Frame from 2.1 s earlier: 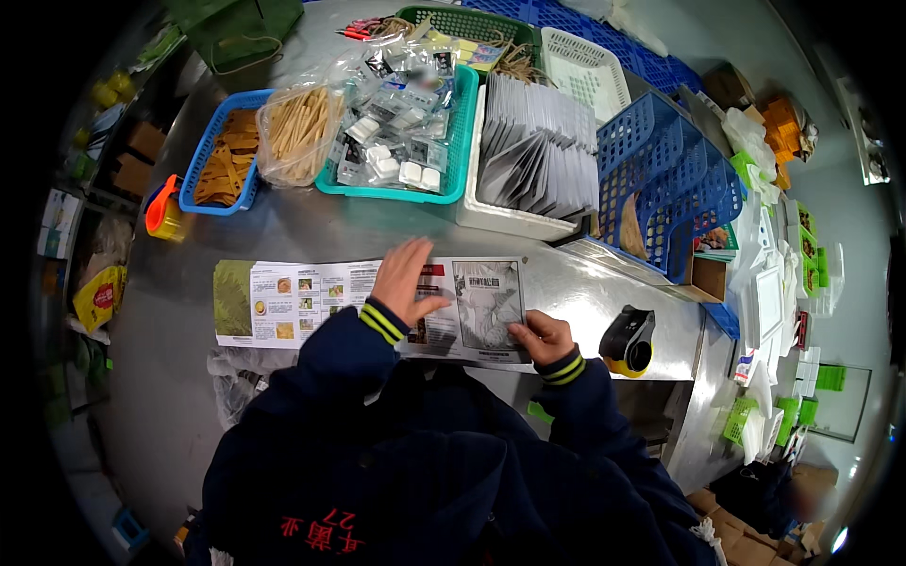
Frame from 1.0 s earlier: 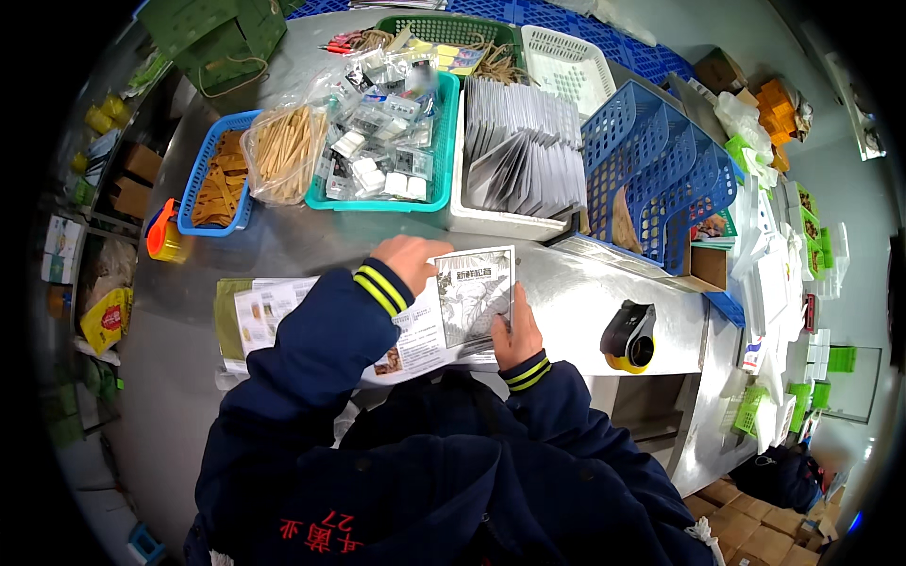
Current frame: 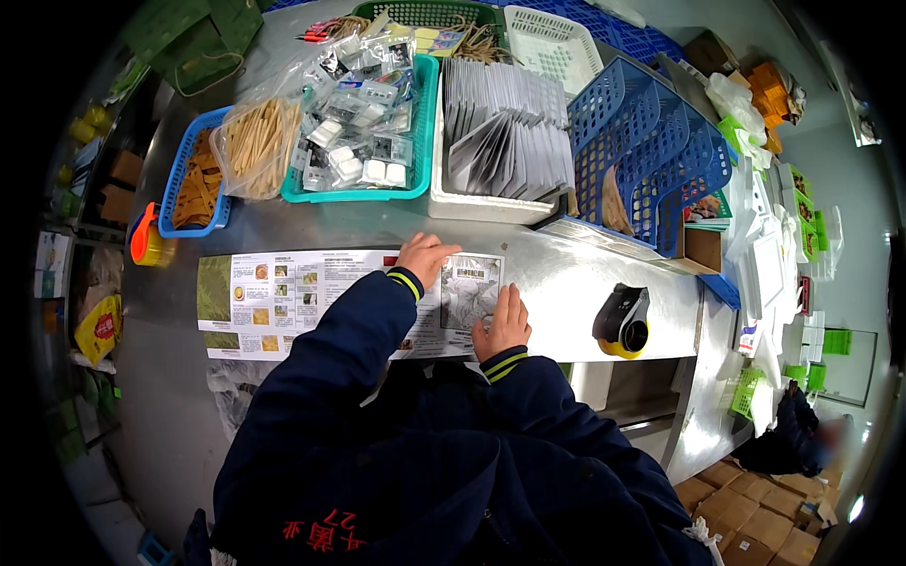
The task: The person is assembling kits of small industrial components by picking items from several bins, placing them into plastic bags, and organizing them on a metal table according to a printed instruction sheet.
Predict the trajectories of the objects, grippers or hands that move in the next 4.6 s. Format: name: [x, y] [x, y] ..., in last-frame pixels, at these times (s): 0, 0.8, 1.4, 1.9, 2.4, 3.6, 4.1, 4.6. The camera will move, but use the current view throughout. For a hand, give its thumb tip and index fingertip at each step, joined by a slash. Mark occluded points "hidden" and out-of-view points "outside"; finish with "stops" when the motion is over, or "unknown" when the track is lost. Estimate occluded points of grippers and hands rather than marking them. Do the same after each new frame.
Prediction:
printed leaflet with green cover: [344, 290] [372, 302] [417, 334] [408, 377] [413, 312] [433, 376] [417, 318] [379, 323]
left hand: [444, 259]/[457, 249] [438, 262]/[438, 245] [426, 321]/[425, 313] [426, 326]/[426, 283] [378, 318]/[390, 295] [438, 357]/[444, 305] [380, 325]/[384, 307] [375, 291]/[378, 293]
right hand: [481, 325]/[507, 290] [525, 293]/[529, 285] [532, 253]/[522, 264] [444, 338]/[422, 337] [519, 311]/[504, 295] [460, 329]/[437, 321] [487, 330]/[475, 317] [416, 367]/[408, 329]

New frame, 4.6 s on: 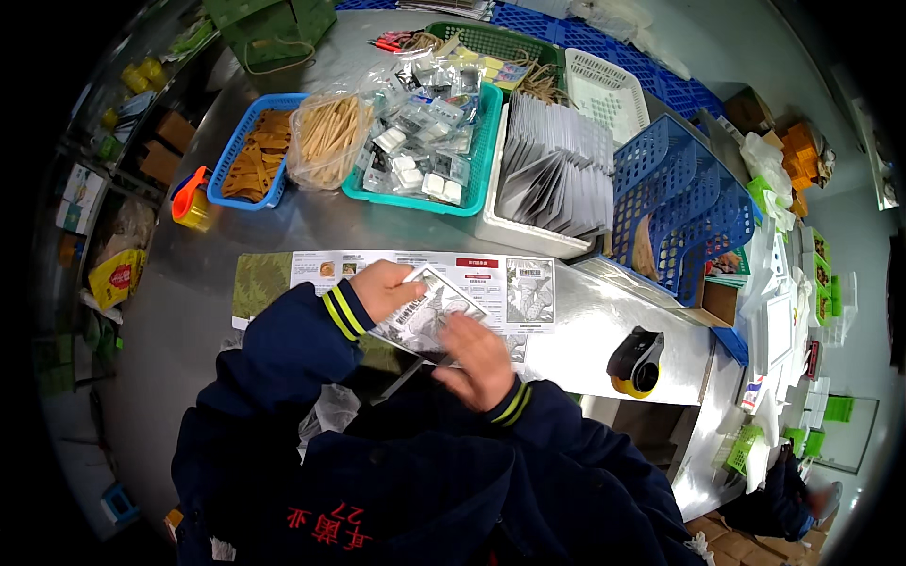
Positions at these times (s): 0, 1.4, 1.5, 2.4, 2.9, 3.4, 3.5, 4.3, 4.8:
printed leaflet with green cover: [422, 323] [460, 327] [468, 317] [572, 192] [557, 208] hidden hidden hidden hidden
printed leaflet with green cover: [394, 280] [394, 280] [394, 280] [394, 280] [394, 280] [394, 280] [394, 280] [406, 282] [434, 299]
bunch of folded leaflets: [556, 194] [556, 194] [556, 194] [556, 194] [559, 182] [567, 192] [574, 195] stops
left hand: [424, 292]/[424, 295] [453, 285]/[438, 277] [456, 275]/[442, 269] [564, 235]/[558, 233] [521, 226]/[528, 206] [516, 210]/[510, 179] [527, 217]/[522, 193] [499, 233]/[504, 210] [483, 284]/[476, 255]
right hand: [449, 369]/[450, 332] [512, 351]/[497, 343] [520, 347]/[504, 333] [593, 191]/[600, 203] [558, 185]/[568, 191] [594, 240]/[615, 230] [595, 235]/[608, 225] [535, 316]/[561, 299] [575, 324]/[575, 316]

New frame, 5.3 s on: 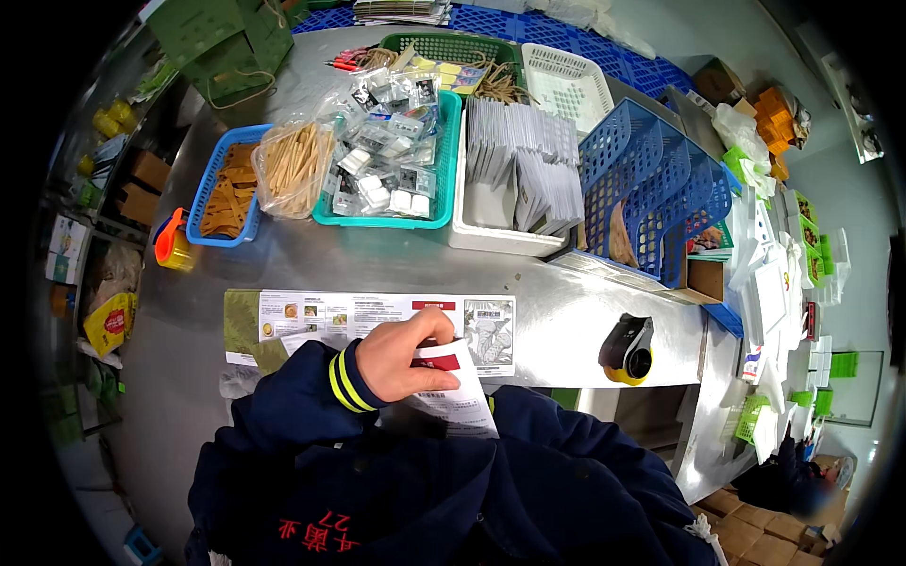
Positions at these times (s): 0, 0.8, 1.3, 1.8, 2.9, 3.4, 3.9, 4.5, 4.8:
printed leaflet with green cover: [432, 392] [419, 331] [427, 340] [444, 383] [413, 350] [461, 372] [431, 362] [553, 194] [526, 184]
left hand: [451, 385]/[447, 340] [413, 271]/[417, 292] [419, 324]/[415, 319] [439, 354]/[430, 304] [410, 310]/[404, 318] [435, 358]/[435, 286] [429, 322]/[420, 307] [500, 231]/[497, 211] [556, 255]/[543, 224]
right hand: [439, 360]/[413, 348] [460, 345]/[452, 312] [477, 306]/[486, 309] [441, 338]/[405, 339] [446, 330]/[456, 308] [439, 346]/[420, 363] [467, 355]/[465, 362] [590, 220]/[585, 221] [556, 179]/[567, 187]

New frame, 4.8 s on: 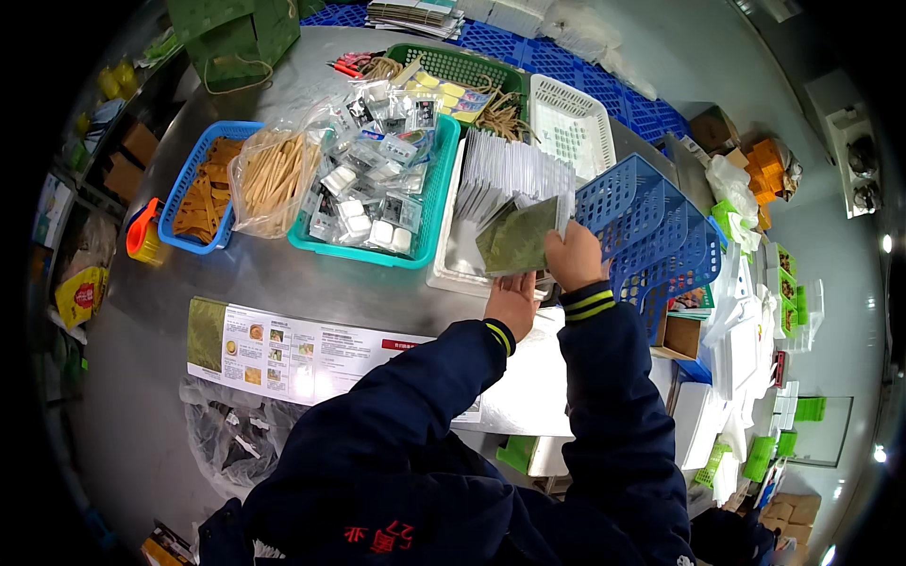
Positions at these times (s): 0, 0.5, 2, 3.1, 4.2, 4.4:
printed leaflet with green cover: [521, 236] [496, 235] hidden hidden hidden hidden
printed leaflet with green cover: [334, 361] [334, 361] [342, 367] [341, 369] [410, 450] [387, 453]
left hand: [537, 305]/[528, 271] [515, 354]/[526, 330] [403, 408]/[396, 370] [447, 376]/[446, 366] [442, 420]/[451, 365] [429, 414]/[430, 391]
right hand: [551, 231]/[560, 239] [507, 240]/[510, 242] [473, 397]/[490, 377] [454, 397]/[477, 370] [418, 408]/[390, 416] [445, 404]/[416, 407]

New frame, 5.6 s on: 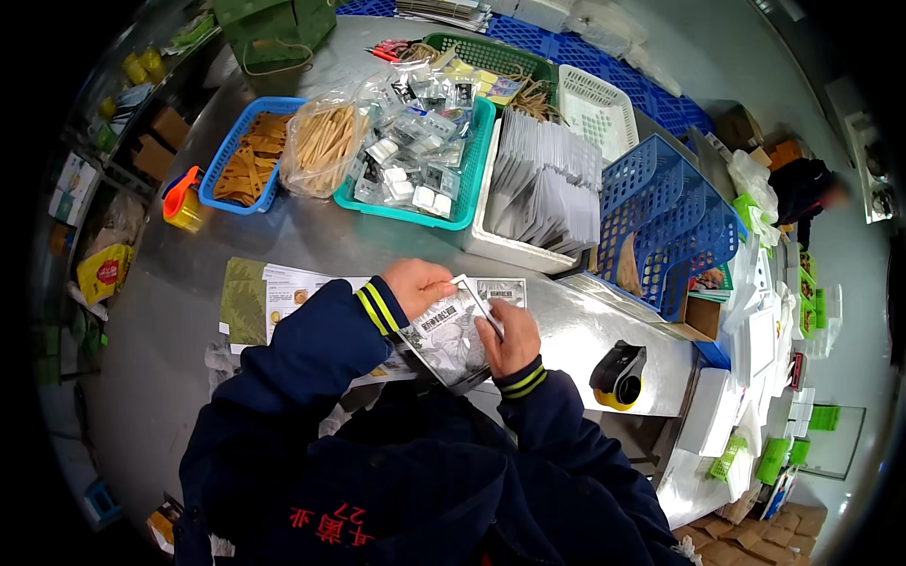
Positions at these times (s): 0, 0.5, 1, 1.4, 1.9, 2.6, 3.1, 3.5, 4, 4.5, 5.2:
printed leaflet with green cover: [446, 337] [470, 380] [442, 364] [439, 329] [439, 342] [456, 387] [467, 327] [597, 197] [545, 207] hidden hidden
printed leaflet with green cover: [368, 311] [368, 311] [368, 311] [368, 311] [368, 311] [368, 311] [368, 311] [368, 311] [368, 311] [368, 311] [397, 316]
left hand: [452, 287]/[442, 292] [480, 349]/[484, 310] [469, 328]/[457, 309] [444, 281]/[445, 294] [445, 301]/[437, 308] [462, 363]/[466, 328] [454, 292]/[449, 281] [524, 247]/[509, 217] [565, 278]/[561, 246] [486, 308]/[493, 283] [453, 308]/[442, 255]
right hand: [479, 327]/[494, 309] [475, 343]/[461, 348] [479, 364]/[463, 359] [518, 355]/[506, 326] [480, 335]/[491, 312] [461, 354]/[427, 357] [513, 351]/[502, 348] [625, 232]/[617, 232] [552, 208]/[562, 214] [544, 237]/[550, 244] [523, 341]/[536, 349]

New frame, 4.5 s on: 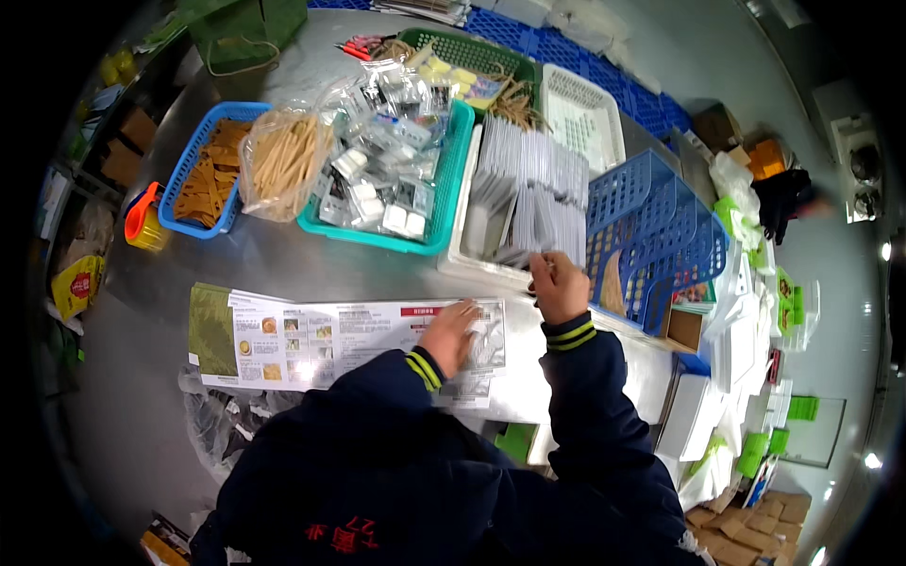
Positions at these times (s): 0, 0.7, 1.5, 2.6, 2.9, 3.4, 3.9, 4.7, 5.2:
printed leaflet with green cover: [347, 340] [376, 349] [411, 425] [415, 373] [434, 405] [409, 416] [409, 370] [438, 415] [429, 425]
left hand: [470, 336]/[477, 311] [436, 341]/[423, 285] [435, 404]/[435, 368] [414, 348]/[399, 354] [429, 416]/[424, 391] [422, 390]/[413, 367] [391, 336]/[398, 349] [421, 419]/[417, 381] [427, 396]/[419, 376]
right hand: [533, 263]/[538, 269] [509, 373]/[522, 380] [431, 412]/[412, 393] [463, 358]/[475, 354] [476, 348]/[463, 357] [441, 409]/[412, 399] [471, 396]/[455, 368] [465, 363]/[449, 376] [437, 403]/[425, 406]

